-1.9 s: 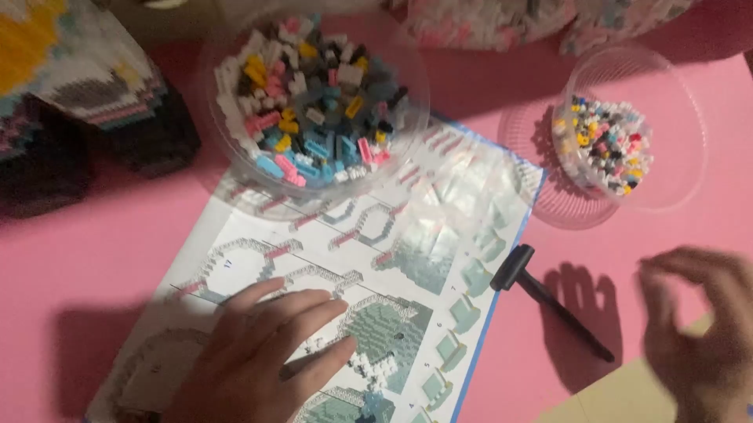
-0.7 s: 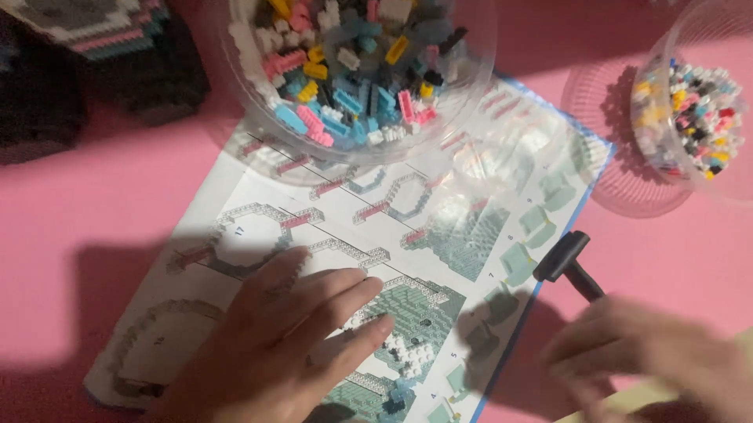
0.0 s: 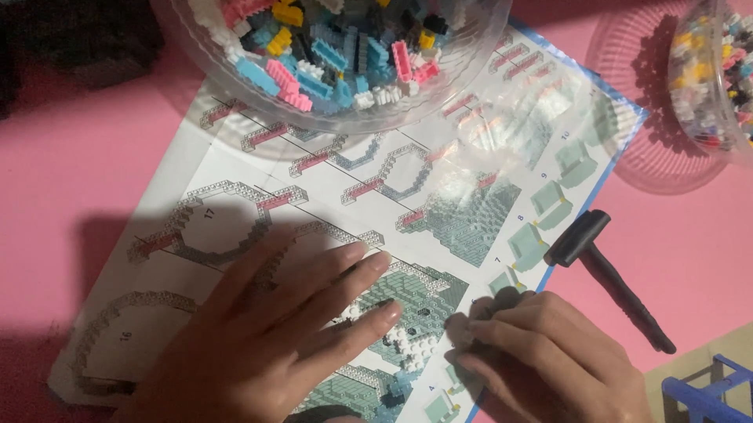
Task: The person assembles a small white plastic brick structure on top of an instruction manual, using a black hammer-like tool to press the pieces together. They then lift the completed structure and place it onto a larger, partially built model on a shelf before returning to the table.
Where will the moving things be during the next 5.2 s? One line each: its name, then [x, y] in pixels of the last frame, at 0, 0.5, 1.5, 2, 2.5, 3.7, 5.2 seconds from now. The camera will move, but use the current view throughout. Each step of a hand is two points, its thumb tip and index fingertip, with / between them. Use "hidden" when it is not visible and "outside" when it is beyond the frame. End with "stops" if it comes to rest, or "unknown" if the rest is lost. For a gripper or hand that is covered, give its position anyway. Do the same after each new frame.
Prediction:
small black hammer tool: [613, 282] [613, 282] [613, 282] [613, 282] [613, 282] [613, 282] [528, 364]
left hand: outside/[388, 308] [375, 417]/[387, 311] outside/[388, 309] outside/[389, 308] [376, 414]/[385, 311] [382, 415]/[386, 311] outside/[391, 323]
right hand: [447, 357]/[462, 330] [453, 335]/[454, 327] [452, 356]/[446, 336] [438, 361]/[443, 325] [449, 361]/[434, 336] [460, 341]/[449, 335] [572, 411]/[556, 400]

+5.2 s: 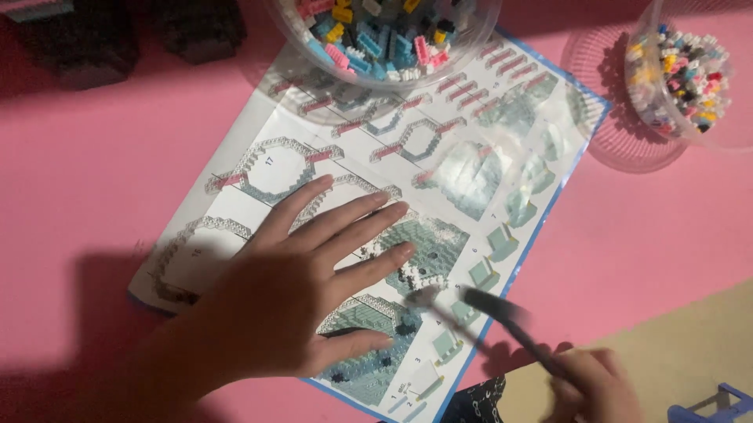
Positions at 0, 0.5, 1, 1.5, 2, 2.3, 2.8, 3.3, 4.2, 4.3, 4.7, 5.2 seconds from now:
small black hammer tool: [527, 342] [577, 337] [613, 237] [612, 245] stops
white, blue and black brick ring: [371, 296] [371, 296] [371, 296] [371, 296] [358, 300] [361, 295] [365, 295] [360, 311] [349, 291] [352, 293] [363, 290] [352, 298]
left hand: [390, 345]/[411, 251] [394, 360]/[412, 250] [147, 166]/[305, 187] [89, 170]/[317, 197] [349, 281]/[357, 236] [358, 277]/[351, 292] [351, 265]/[346, 277] [350, 260]/[323, 264] [347, 227]/[318, 236] [347, 229]/[317, 236] [399, 379]/[364, 238] [325, 375]/[242, 307]
right hand: [568, 383]/[553, 374] [617, 369]/[589, 374] [637, 274]/[646, 274] [445, 306]/[440, 266] [468, 311]/[467, 288] [480, 299]/[469, 281] [475, 300]/[471, 310] [462, 294]/[463, 297] [431, 295]/[447, 269] [439, 291]/[448, 270] [467, 290]/[476, 287] [638, 275]/[645, 275]

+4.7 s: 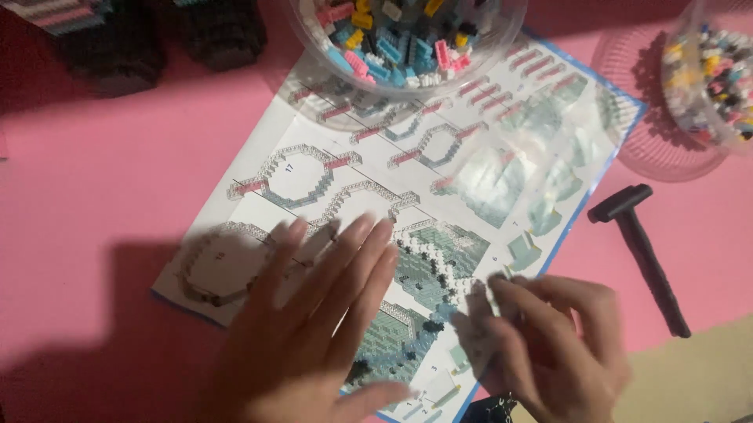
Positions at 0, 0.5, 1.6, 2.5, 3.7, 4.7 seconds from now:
small black hammer tool: [644, 257] [647, 260] [391, 295] [352, 339] [516, 301] [539, 311]
left hand: [418, 388]/[385, 245] [343, 380]/[263, 310] [325, 409]/[256, 321] [323, 413]/[212, 337] [347, 373]/[282, 303] [344, 365]/[284, 303]
right hand: [490, 300]/[500, 299] [674, 287]/[681, 287] [434, 345]/[437, 322] [392, 390]/[396, 353] [558, 361]/[557, 329] [552, 360]/[557, 326]

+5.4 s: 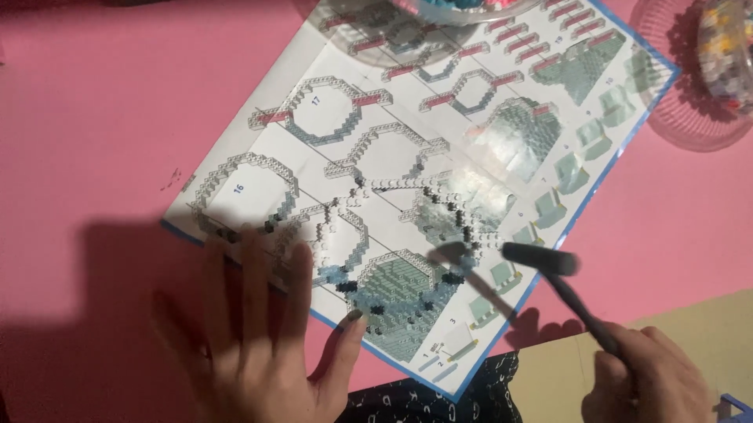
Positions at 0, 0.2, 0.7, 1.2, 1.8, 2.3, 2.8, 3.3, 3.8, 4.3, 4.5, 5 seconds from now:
small black hammer tool: [574, 303] [575, 309] [514, 318] [494, 344] [620, 285] [530, 354] [500, 337] [512, 327] [522, 317] [525, 327] [528, 315] [542, 292]
left hand: [363, 315]/[300, 244] [365, 312]/[300, 245] [366, 313]/[300, 245] [364, 312]/[300, 246] [362, 322]/[294, 252] [424, 377]/[404, 316] [432, 363]/[403, 307] stops
right hand: [600, 337]/[589, 317] [602, 346]/[594, 322] [559, 372]/[555, 346] [542, 381]/[531, 355] [651, 344]/[619, 319] [559, 378]/[555, 381] [536, 367]/[524, 331] [552, 350]/[535, 323] [563, 350]/[549, 316] [568, 351]/[548, 320] [575, 334]/[550, 316] [577, 316]/[571, 304]

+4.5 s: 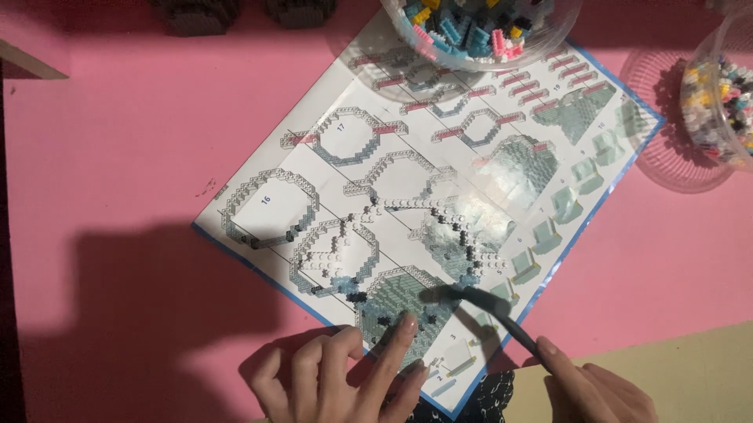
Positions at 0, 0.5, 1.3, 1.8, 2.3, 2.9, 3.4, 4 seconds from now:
small black hammer tool: [521, 336] [535, 314] [552, 301] [415, 330] [429, 332] [633, 231] [632, 216] [634, 211]
white, blue and black brick ring: [401, 262] [401, 262] [401, 262] [401, 262] [401, 262] [401, 262] [390, 258] [472, 213]
left hand: [428, 367]/[408, 311] [427, 367]/[407, 312] [424, 368]/[405, 311] [400, 357]/[388, 353] [411, 363]/[391, 341] [440, 352]/[412, 251] [418, 336]/[435, 200] [500, 298]/[529, 126]
right hand: [566, 358]/[542, 337] [568, 339]/[561, 326] [577, 336]/[577, 315] [442, 355]/[431, 322] [482, 358]/[457, 334] [652, 269]/[654, 266] [655, 237]/[691, 224] [631, 223]/[668, 212]

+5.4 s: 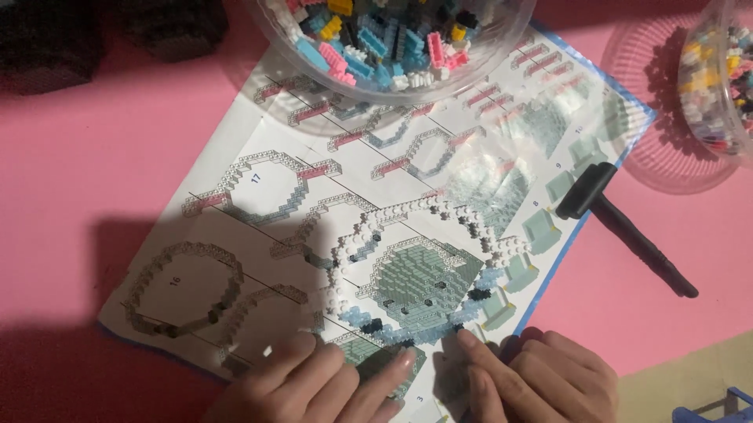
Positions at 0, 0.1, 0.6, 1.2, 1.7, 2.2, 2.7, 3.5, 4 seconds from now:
left hand: [404, 406]/[408, 354] [405, 400]/[408, 346] [408, 399]/[406, 347] [394, 353]/[378, 317] [391, 328]/[362, 305] [373, 310]/[366, 308] [359, 369]/[364, 304] [397, 395]/[390, 330] [377, 345]/[406, 316]
right hand: [484, 361]/[463, 333] [480, 359]/[462, 333] [436, 379]/[436, 352] [452, 350]/[472, 323] [450, 330]/[459, 307] [449, 339]/[462, 309] [452, 350]/[461, 319] [460, 385]/[470, 315] [461, 370]/[475, 310]

